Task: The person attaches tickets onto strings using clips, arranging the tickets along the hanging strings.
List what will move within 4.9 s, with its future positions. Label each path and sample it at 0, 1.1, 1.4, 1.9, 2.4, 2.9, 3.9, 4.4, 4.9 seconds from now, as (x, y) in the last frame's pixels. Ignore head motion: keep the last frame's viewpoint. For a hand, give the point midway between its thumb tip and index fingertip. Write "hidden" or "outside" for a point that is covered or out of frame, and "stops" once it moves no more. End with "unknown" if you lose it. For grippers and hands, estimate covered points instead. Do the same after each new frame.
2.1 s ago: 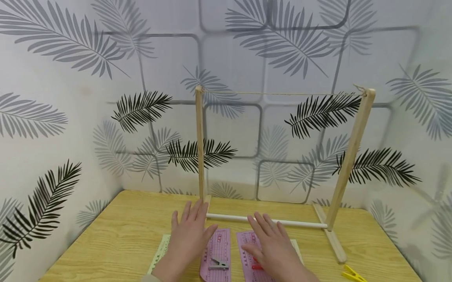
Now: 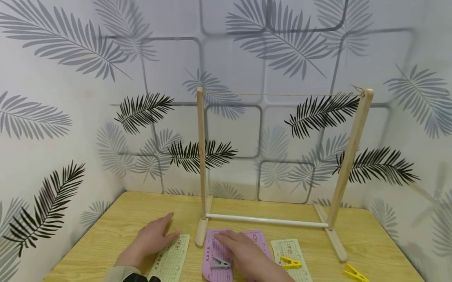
yellow paper ticket: (170, 260) (168, 260) (169, 260) (170, 261) (171, 257) (170, 254) (178, 236) (179, 238) (189, 232)
gray clip: (220, 264) (220, 264) (220, 264) (220, 267) (219, 273) (216, 270) (216, 254) (216, 253) (217, 246)
left hand: (182, 215) (177, 224) (179, 226) (177, 230) (176, 227) (174, 226) (175, 207) (182, 207) (184, 199)
right hand: (222, 234) (220, 242) (219, 246) (221, 251) (223, 258) (226, 259) (224, 245) (224, 243) (222, 234)

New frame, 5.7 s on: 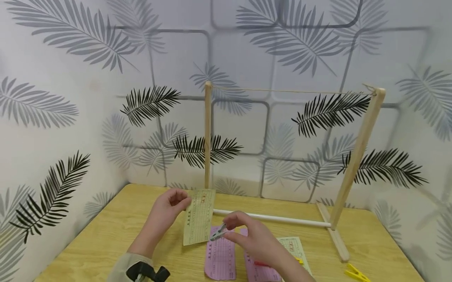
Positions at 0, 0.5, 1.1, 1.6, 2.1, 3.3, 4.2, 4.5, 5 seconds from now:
yellow paper ticket: (199, 217) (208, 210) (216, 191) (217, 180) (221, 161) (226, 130) stops
gray clip: (219, 233) (238, 207) (255, 156) (250, 117) (237, 86) (230, 80) (231, 87) (233, 90) (235, 92)
left hand: (194, 194) (201, 188) (209, 169) (210, 157) (213, 136) (217, 107) (219, 113) stops
right hand: (224, 221) (241, 197) (255, 152) (249, 113) (236, 83) (228, 74) (229, 80) (230, 83) (232, 86)

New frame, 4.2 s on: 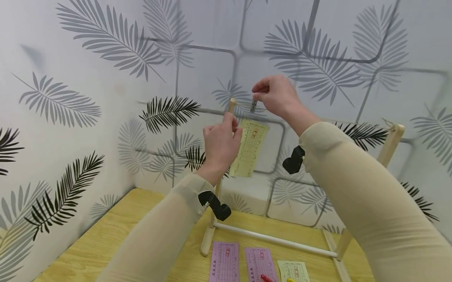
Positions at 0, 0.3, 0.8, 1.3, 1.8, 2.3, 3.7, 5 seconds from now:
left hand: (239, 128) (240, 129) (238, 127) (237, 126) (233, 130) (230, 135) (231, 183) (232, 229)
right hand: (252, 98) (253, 101) (255, 104) (253, 104) (250, 106) (251, 106) (285, 185) (277, 249)

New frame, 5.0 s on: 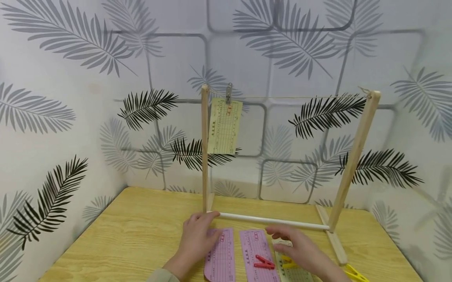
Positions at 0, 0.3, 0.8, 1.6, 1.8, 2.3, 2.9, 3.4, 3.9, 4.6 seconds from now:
pink paper ticket: (221, 255) (221, 255) (221, 255) (221, 255) (220, 255) (219, 255) (219, 256) (216, 254) (216, 249) (217, 242)
left hand: (222, 216) (221, 217) (220, 220) (219, 228) (220, 228) (220, 232) (219, 235) (218, 232) (220, 222) (217, 219)
right hand: (266, 231) (264, 237) (263, 243) (262, 249) (262, 251) (261, 251) (262, 255) (262, 255) (265, 258) (259, 253)

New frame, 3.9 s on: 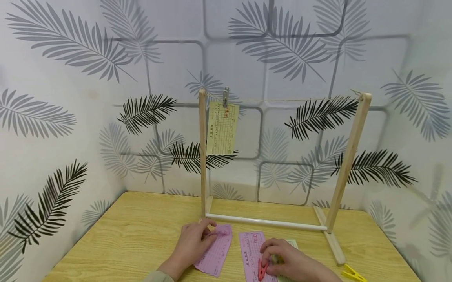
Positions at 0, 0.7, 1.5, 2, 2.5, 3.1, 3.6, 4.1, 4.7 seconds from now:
pink paper ticket: (215, 251) (216, 243) (218, 235) (221, 220) (230, 203) (239, 185) (246, 171) (255, 157) (258, 148)
red clip: (262, 269) (262, 269) (260, 255) (266, 233) (277, 202) (279, 165) (281, 133) (281, 105) (275, 95)
left hand: (219, 224) (216, 220) (216, 211) (218, 198) (225, 184) (232, 168) (239, 154) (245, 142) (247, 134)
right hand: (264, 258) (258, 253) (262, 247) (266, 222) (276, 192) (278, 158) (280, 130) (280, 103) (273, 92)

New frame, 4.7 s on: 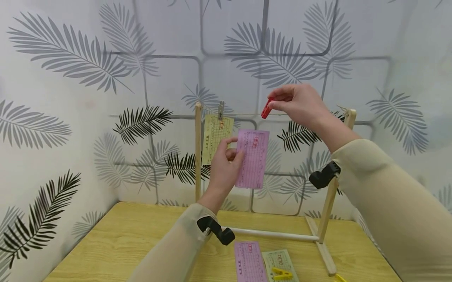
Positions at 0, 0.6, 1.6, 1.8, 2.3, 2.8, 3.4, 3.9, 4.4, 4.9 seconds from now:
pink paper ticket: (251, 159) (252, 153) stops
red clip: (268, 109) (260, 106) (255, 111) (256, 112) (255, 116) stops
left hand: (241, 145) (242, 139) (242, 135) (242, 135) (242, 134) (241, 135) (240, 136) (240, 138) stops
right hand: (266, 106) (260, 102) (254, 107) (254, 107) (253, 110) (252, 111) (252, 111) (253, 111) (252, 111) (257, 110)

